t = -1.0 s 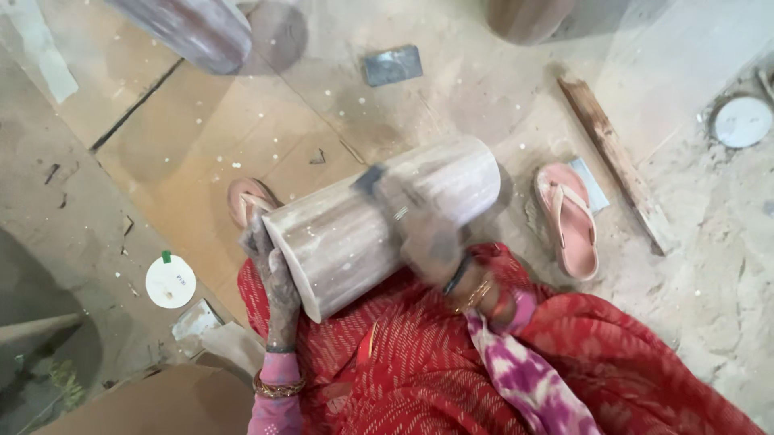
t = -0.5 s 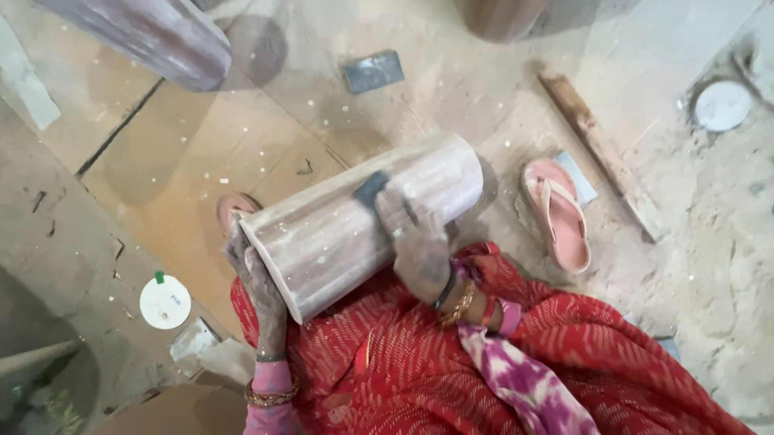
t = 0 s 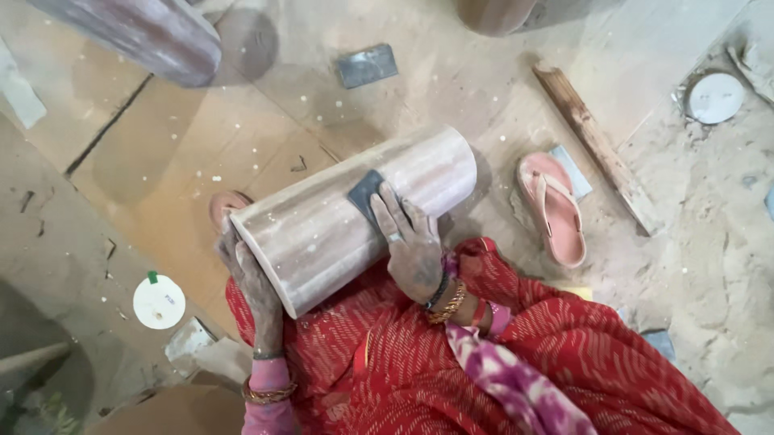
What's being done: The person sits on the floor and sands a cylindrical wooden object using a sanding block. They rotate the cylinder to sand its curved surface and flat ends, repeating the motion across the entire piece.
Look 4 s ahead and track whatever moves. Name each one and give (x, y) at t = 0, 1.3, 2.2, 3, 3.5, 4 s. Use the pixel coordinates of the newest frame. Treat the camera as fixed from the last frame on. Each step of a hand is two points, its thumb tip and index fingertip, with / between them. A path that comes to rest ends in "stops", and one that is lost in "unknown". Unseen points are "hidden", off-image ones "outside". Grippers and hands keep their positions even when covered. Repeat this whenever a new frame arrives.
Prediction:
pale wooden cylinder: (352, 220) (387, 214) (400, 242) (361, 210) (361, 211) (358, 218)
small dark sandpaper piece: (368, 197) (417, 139) (445, 154) (435, 94) (352, 166) (309, 199)
left hand: (240, 246)/(230, 218) (285, 234)/(269, 204) (291, 255)/(274, 218) (241, 231)/(242, 207) (240, 237)/(249, 218) (238, 246)/(252, 227)
right hand: (418, 228)/(401, 198) (424, 159)/(417, 132) (460, 181)/(445, 150) (439, 149)/(457, 134) (384, 192)/(370, 173) (377, 218)/(343, 191)

